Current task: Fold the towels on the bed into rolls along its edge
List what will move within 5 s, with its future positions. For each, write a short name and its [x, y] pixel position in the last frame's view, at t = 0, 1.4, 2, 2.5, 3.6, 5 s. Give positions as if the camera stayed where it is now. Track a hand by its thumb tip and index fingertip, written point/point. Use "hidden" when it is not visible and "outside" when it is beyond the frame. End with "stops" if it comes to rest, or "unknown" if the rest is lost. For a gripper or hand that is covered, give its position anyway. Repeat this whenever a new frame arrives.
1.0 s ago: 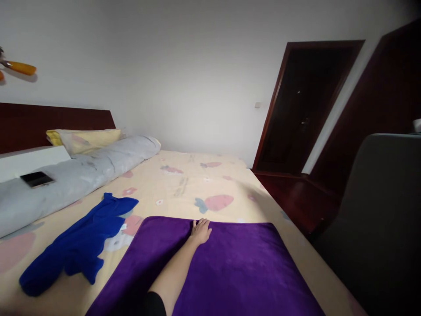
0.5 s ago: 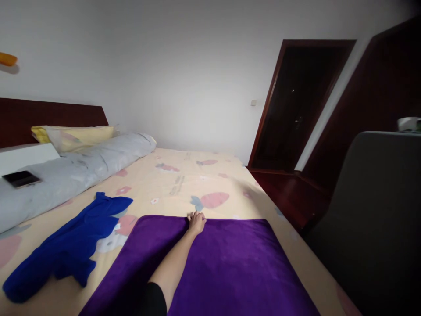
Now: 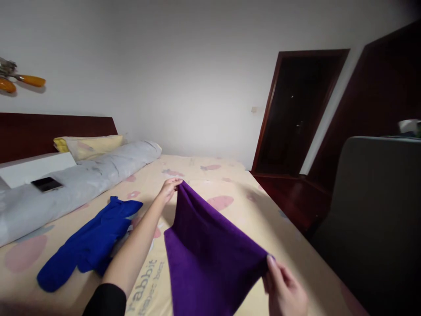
purple towel: [207, 255] [202, 216] [200, 192] [202, 240] [201, 254] [201, 254]
left hand: [185, 181]/[182, 183] [160, 179]/[158, 179] [163, 164]/[164, 165] [152, 258]/[157, 260] [179, 290]/[182, 267] [179, 224]/[179, 218]
right hand: [267, 260]/[261, 267] [245, 183]/[251, 185] [237, 166]/[239, 169] [257, 264]/[252, 260] [220, 297]/[222, 271] [225, 223]/[224, 222]

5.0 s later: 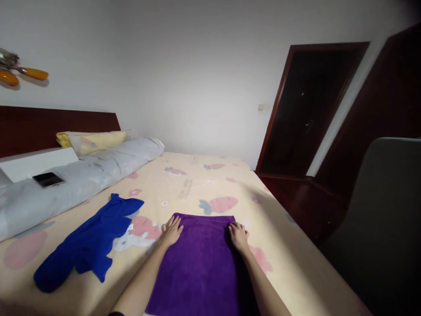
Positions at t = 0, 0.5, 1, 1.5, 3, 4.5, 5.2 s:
left hand: [181, 225]/[181, 219] [181, 227]/[183, 219] [193, 238]/[193, 227] [194, 283]/[198, 262] [145, 306]/[162, 296] [184, 301]/[193, 275] [149, 288]/[166, 278]
right hand: [229, 225]/[227, 225] [228, 230]/[231, 221] [213, 239]/[216, 228] [204, 285]/[204, 262] outside/[249, 300] [214, 302]/[211, 275] [249, 298]/[241, 281]

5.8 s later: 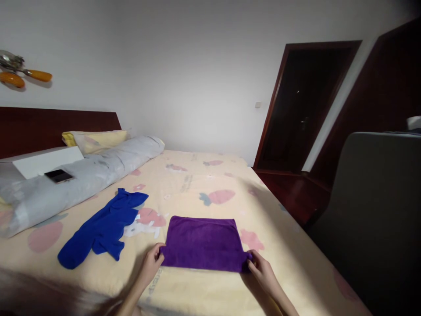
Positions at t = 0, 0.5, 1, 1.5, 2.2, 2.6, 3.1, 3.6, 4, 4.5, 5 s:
purple towel: [205, 244] [203, 237] [204, 241] [203, 244] [203, 237] [203, 240] [201, 232] [202, 226] [202, 226] [202, 225] [214, 209]
left hand: [161, 254]/[166, 248] [189, 261]/[197, 241] [168, 262]/[178, 246] [159, 258]/[169, 252] [192, 249]/[198, 232] [173, 253]/[179, 236] [165, 237]/[172, 230] [180, 223]/[185, 213] [189, 233]/[190, 219] [173, 233]/[179, 219] unknown
right hand: [246, 259]/[245, 261] [211, 260]/[207, 241] [238, 268]/[231, 250] [244, 259]/[237, 255] [210, 248]/[205, 232] [232, 256]/[229, 239] [236, 235]/[232, 230] [222, 223]/[217, 214] [211, 233]/[212, 219] [230, 231]/[225, 221] [237, 193]/[232, 188]

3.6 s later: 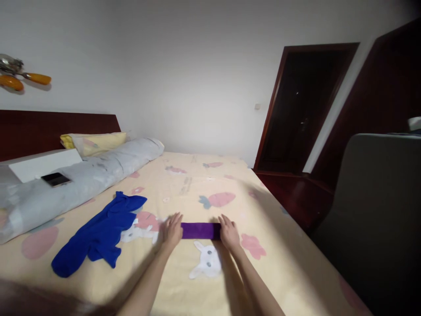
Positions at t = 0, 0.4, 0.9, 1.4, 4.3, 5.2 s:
purple towel: [201, 231] [201, 231] [201, 230] [213, 214] [300, 265] [300, 265]
blue towel: [91, 240] [91, 240] [91, 240] [91, 240] [127, 257] [192, 268]
left hand: [179, 228]/[184, 217] [187, 238]/[189, 224] [171, 238]/[177, 224] unknown
right hand: [221, 228]/[216, 218] [210, 238]/[211, 224] [230, 236]/[225, 225] [237, 197]/[231, 192] unknown

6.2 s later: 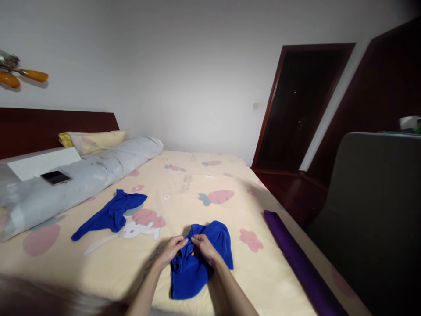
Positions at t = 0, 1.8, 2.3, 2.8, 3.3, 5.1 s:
blue towel: [197, 259] [200, 246] [202, 240] [202, 241] [203, 240] [202, 252]
right hand: [188, 237]/[192, 245] [255, 240]/[249, 239] [265, 215]/[262, 212] [259, 229]/[259, 221] [281, 278]/[284, 276] [222, 261]/[225, 245]

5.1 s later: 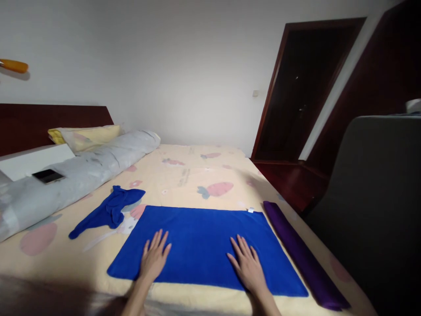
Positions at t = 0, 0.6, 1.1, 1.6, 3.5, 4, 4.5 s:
blue towel: [203, 245] [203, 245] [203, 245] [203, 245] [203, 245] [201, 246] [203, 233]
left hand: [176, 245]/[175, 231] [193, 230]/[195, 218] [157, 215]/[155, 208] [200, 220]/[201, 211] [185, 214]/[186, 211] [203, 210]/[203, 209] [192, 186]/[190, 189]
right hand: [222, 253]/[225, 237] [201, 231]/[199, 219] [247, 220]/[250, 212] [204, 220]/[204, 211] unknown

